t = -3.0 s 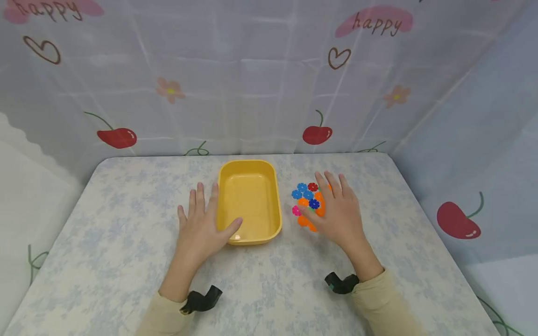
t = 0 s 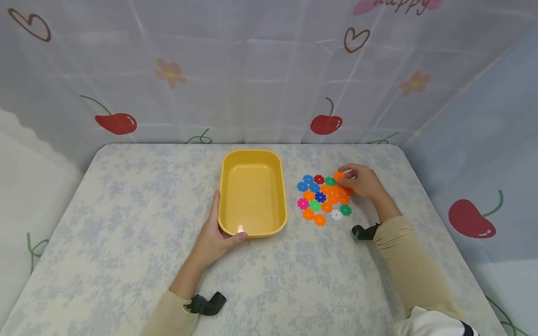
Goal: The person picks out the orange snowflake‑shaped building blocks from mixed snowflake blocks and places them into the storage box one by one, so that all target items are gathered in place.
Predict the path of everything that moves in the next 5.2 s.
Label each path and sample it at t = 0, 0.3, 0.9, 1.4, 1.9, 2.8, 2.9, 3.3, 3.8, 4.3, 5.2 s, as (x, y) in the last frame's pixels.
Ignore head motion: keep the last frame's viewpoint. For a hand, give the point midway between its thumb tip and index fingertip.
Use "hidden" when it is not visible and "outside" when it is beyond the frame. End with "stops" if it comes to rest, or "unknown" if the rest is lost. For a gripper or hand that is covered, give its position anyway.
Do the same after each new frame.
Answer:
orange snowflake block: (339, 175) (320, 165) (265, 165) (245, 162) (237, 169) (237, 175) stops
right hand: (340, 176) (322, 165) (268, 165) (247, 162) (239, 169) (241, 177) (241, 174) (246, 161) (314, 161) (352, 185) (352, 190)

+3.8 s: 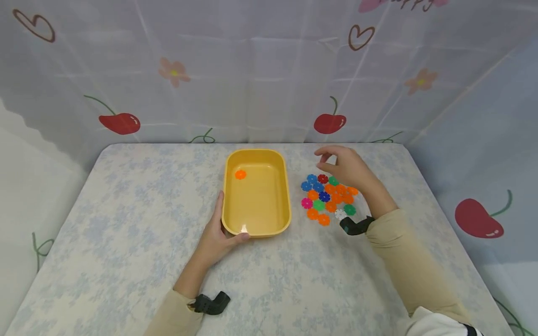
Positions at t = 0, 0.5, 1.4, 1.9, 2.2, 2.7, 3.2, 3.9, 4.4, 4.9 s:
orange snowflake block: (353, 190) (353, 190) (354, 190) (347, 181) (319, 169) (262, 176) (243, 184) (237, 186) stops
right hand: (318, 161) (356, 185) (356, 189) (349, 180) (321, 169) (264, 176) (245, 183) (241, 188) (241, 188) (253, 172)

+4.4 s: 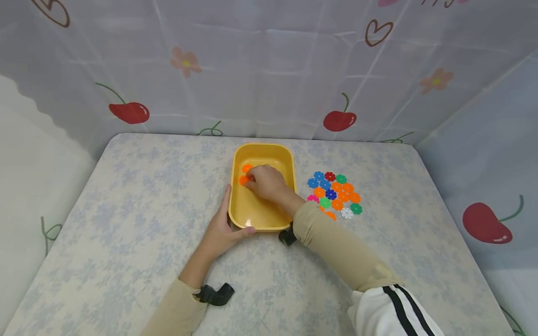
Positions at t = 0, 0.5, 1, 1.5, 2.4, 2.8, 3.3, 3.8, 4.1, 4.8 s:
orange snowflake block: (348, 189) (348, 189) (348, 189) (348, 189) (351, 188) (352, 187) (329, 170) (274, 177) (257, 185) (246, 193)
right hand: (248, 183) (261, 167) (337, 167) (350, 185) (349, 187) (349, 187) (330, 171) (275, 178) (258, 187) (249, 196)

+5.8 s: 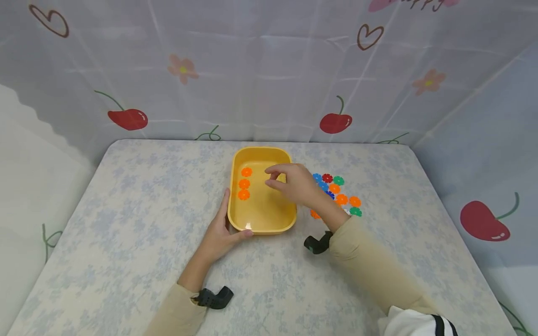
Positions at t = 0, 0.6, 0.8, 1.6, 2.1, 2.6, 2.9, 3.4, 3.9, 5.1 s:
orange snowflake block: (355, 202) (355, 202) (355, 202) (356, 199) (355, 198) (327, 178) (290, 176) (251, 198) (244, 206) (243, 205)
right hand: (268, 179) (350, 189) (354, 196) (355, 200) (354, 198) (328, 178) (290, 179) (253, 199) (246, 209) (247, 208)

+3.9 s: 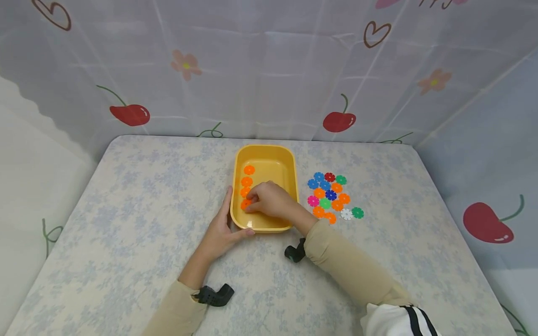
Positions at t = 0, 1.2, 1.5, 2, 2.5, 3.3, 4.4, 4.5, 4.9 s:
orange snowflake block: (344, 199) (344, 199) (344, 199) (344, 199) (344, 199) (344, 192) (257, 206) (252, 212) (247, 219)
right hand: (248, 207) (248, 206) (259, 191) (326, 183) (347, 200) (343, 193) (257, 208) (254, 213) (249, 221)

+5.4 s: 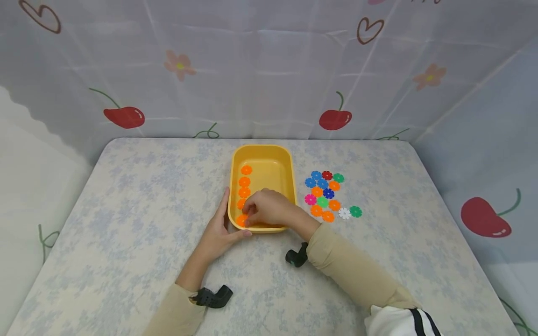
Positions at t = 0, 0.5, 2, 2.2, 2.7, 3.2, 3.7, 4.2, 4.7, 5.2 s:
orange snowflake block: (335, 186) hidden (337, 187) (336, 187) (336, 186) (306, 165) (269, 168) (264, 172) stops
right hand: (248, 220) (290, 184) (338, 188) (337, 187) (338, 185) (307, 165) (270, 169) (266, 176) (270, 175) (272, 157)

